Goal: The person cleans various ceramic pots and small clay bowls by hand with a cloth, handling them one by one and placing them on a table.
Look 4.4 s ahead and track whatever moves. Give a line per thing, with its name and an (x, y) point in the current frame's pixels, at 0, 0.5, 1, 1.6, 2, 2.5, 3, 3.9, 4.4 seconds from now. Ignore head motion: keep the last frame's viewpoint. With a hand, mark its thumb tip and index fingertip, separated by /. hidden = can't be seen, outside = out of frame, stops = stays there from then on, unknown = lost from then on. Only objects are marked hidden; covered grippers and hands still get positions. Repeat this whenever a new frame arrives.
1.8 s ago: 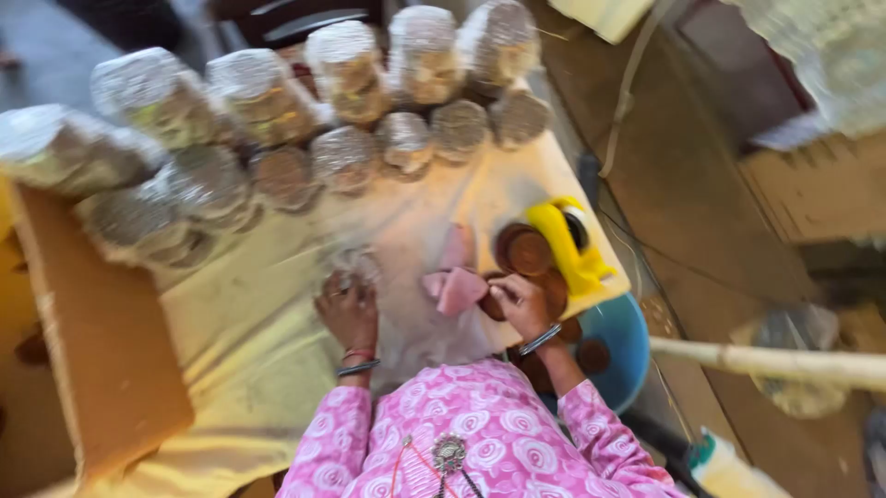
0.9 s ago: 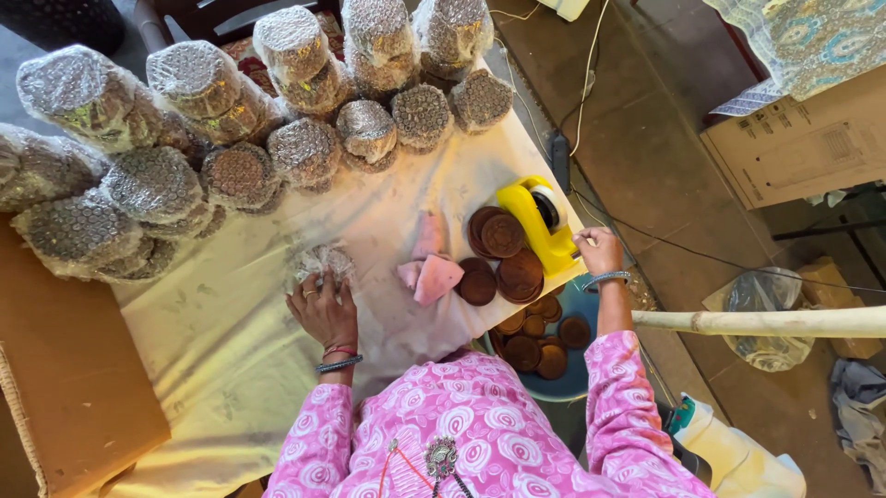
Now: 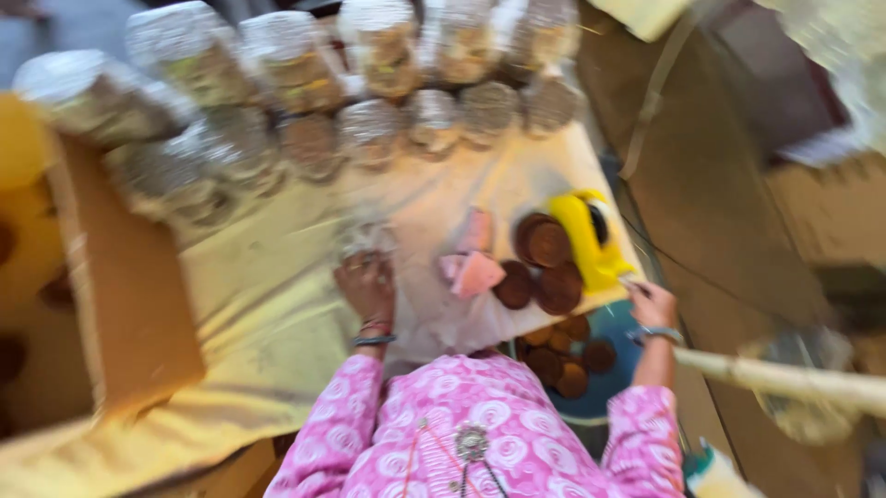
right hand: (628, 283)/(627, 284) (490, 273)/(493, 270) (366, 243)/(366, 238) (382, 239)/(380, 230) (386, 239)/(387, 233) (412, 222)/(418, 219) (389, 253)/(387, 245) (628, 270)/(631, 267) (623, 266)/(628, 264)

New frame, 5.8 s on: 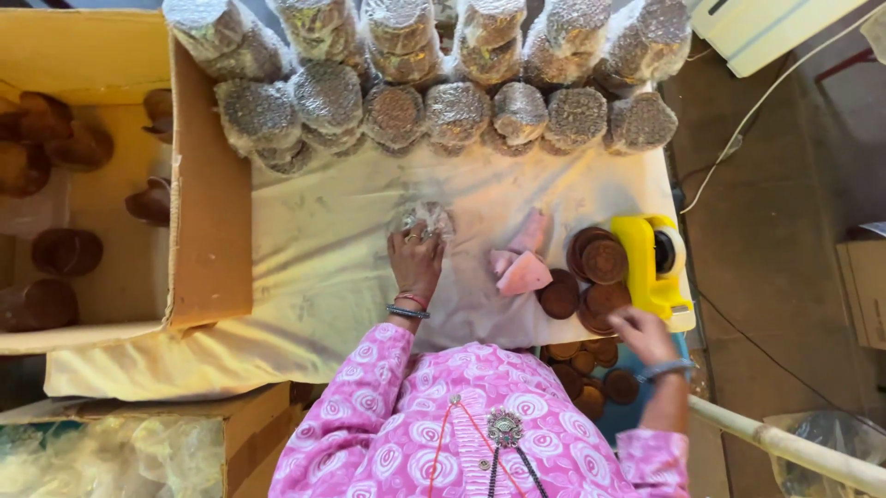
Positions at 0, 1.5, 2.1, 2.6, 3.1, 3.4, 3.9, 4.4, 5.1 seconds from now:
bubble-wrapped clay pot: (422, 225) (422, 222) (427, 222) (421, 223) (421, 222) (423, 224) (433, 226) (440, 228) (442, 232)
left hand: (442, 244)/(439, 233) (443, 240)/(437, 232) (443, 240)/(440, 231) (444, 242)/(440, 232) (443, 241)/(437, 227) (444, 242)/(425, 215) (403, 221)/(398, 196) (434, 236)/(414, 219) (437, 252)/(447, 216)
right hand: (612, 319)/(612, 318) (461, 215)/(460, 216) (454, 216)/(458, 225) (469, 224)/(469, 198) (499, 226)/(499, 213) (476, 253)/(476, 239) (446, 264)/(470, 225) (464, 249)/(461, 211) (464, 252)/(452, 221)

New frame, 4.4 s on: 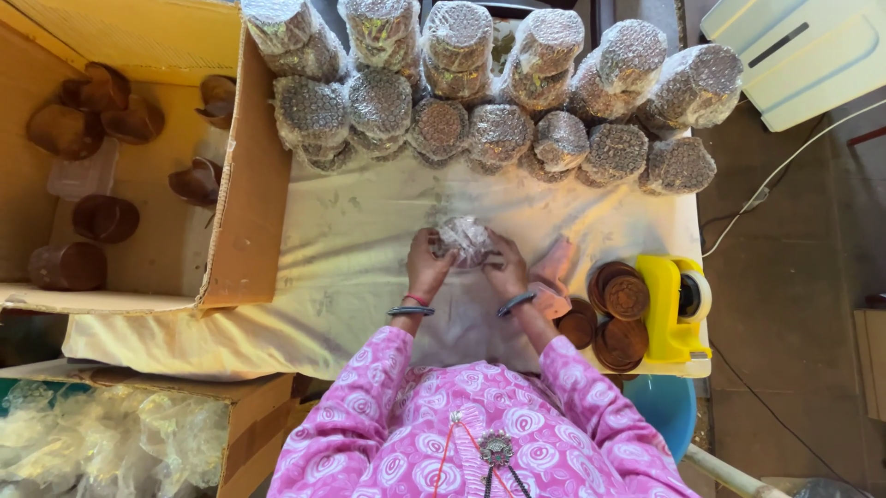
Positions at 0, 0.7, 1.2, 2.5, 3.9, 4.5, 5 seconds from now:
left hand: (457, 250)/(440, 231) (459, 265)/(473, 231) (465, 264)/(474, 239) (461, 258)/(477, 242) stops
right hand: (486, 265)/(487, 228) (486, 268)/(477, 237) (487, 268)/(485, 237) (629, 319)/(632, 314) (697, 354)/(697, 358) (690, 377)/(688, 379) (682, 366)/(678, 366)

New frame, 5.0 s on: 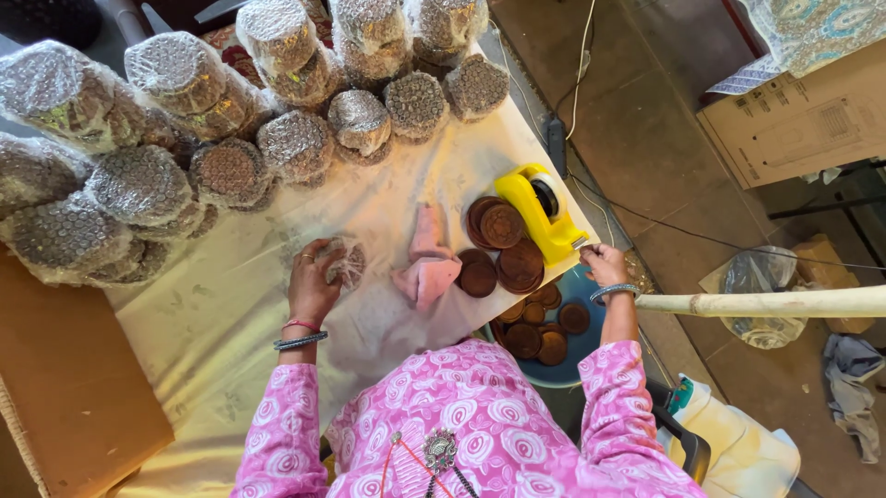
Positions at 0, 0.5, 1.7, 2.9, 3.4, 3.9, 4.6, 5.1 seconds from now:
left hand: (342, 279)/(344, 249) (338, 275)/(341, 250) (340, 276)/(335, 243) (344, 272)/(342, 247) (343, 267)/(341, 250) (343, 266)/(339, 249) (337, 265)/(333, 243) (306, 275)/(321, 274)
right hand: (582, 249)/(580, 250) (569, 266)/(573, 268) (364, 235)/(366, 238) (357, 246)/(360, 246) (355, 249)/(358, 249) (355, 256)/(370, 250) (375, 257)/(381, 248) (369, 259)/(367, 250)

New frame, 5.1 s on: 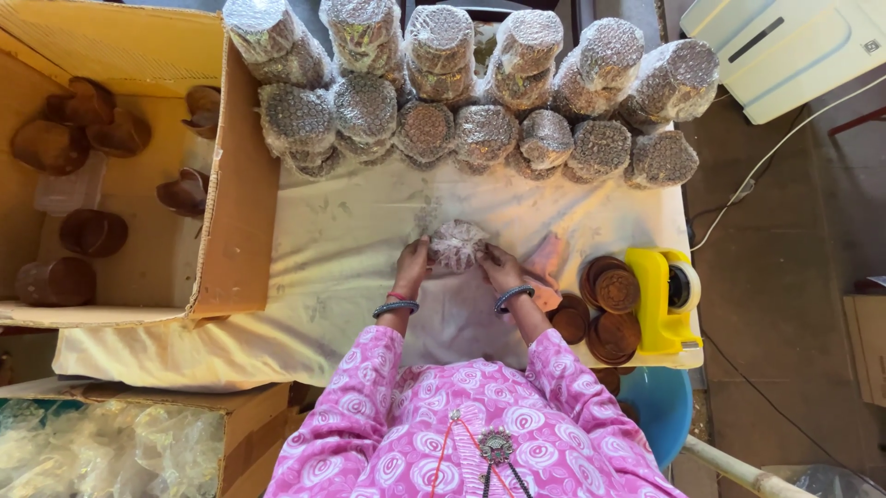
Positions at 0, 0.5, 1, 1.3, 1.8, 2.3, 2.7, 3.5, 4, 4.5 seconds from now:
bubble-wrapped clay pot: (455, 246) (428, 254) (449, 271) (455, 273) (456, 182) (440, 122) (443, 128) (449, 113) (502, 126) (455, 110)
left hand: (425, 237)/(433, 243) (386, 230)/(432, 224) (411, 241)/(457, 237) (406, 255)/(433, 256) (392, 273)/(413, 281) (400, 275)/(421, 285) (399, 275)/(420, 286) (431, 187)/(408, 174) (422, 135)/(418, 146) (426, 145)/(428, 162)
right hand: (478, 253)/(478, 245) (442, 289)/(438, 267) (476, 274)/(469, 272) (478, 275)/(474, 279) (476, 184)/(478, 193) (458, 120)/(465, 135) (464, 134)/(466, 147) (448, 139)/(479, 89) (505, 149)/(531, 112) (456, 135)/(484, 88)

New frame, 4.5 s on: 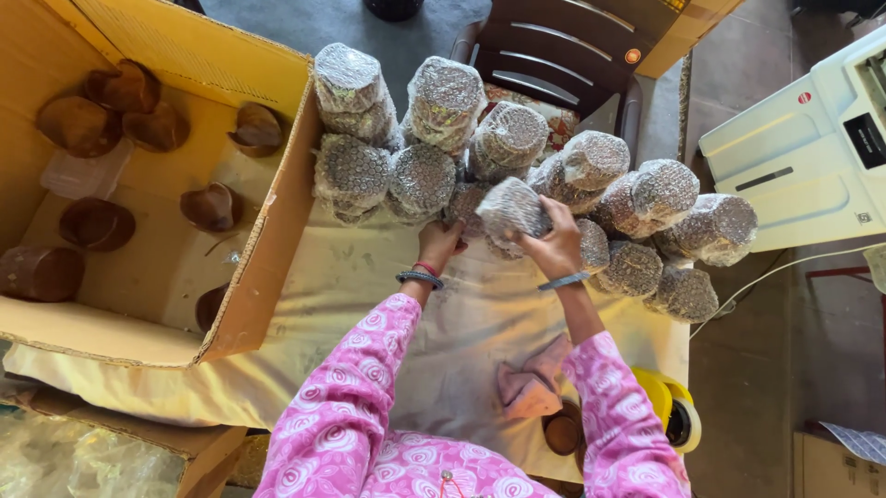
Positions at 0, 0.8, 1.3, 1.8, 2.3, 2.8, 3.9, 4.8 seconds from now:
bubble-wrapped clay pot: (511, 212) (483, 216) stops
pink cloth: (532, 382) (532, 382) (521, 425) (531, 367) (531, 351) (542, 346) (536, 348) (532, 350)
brown clay pot: (212, 307) (212, 307) (212, 307) (212, 307) (212, 307) (212, 307) (220, 279) (112, 201)
left hand: (462, 220)/(459, 235) (397, 337)/(403, 342) (380, 395)/(388, 409) (374, 402)/(382, 409) (348, 401)/(363, 388) (110, 292)/(111, 277) (189, 258)/(191, 263) (128, 225)/(146, 238)
right hand: (504, 233)/(541, 194) (527, 290)/(541, 277) (510, 424)/(514, 402) (527, 361)/(529, 350) (507, 364)/(517, 344) (517, 349)/(529, 333) (510, 352)/(525, 337) (506, 354)/(522, 340)

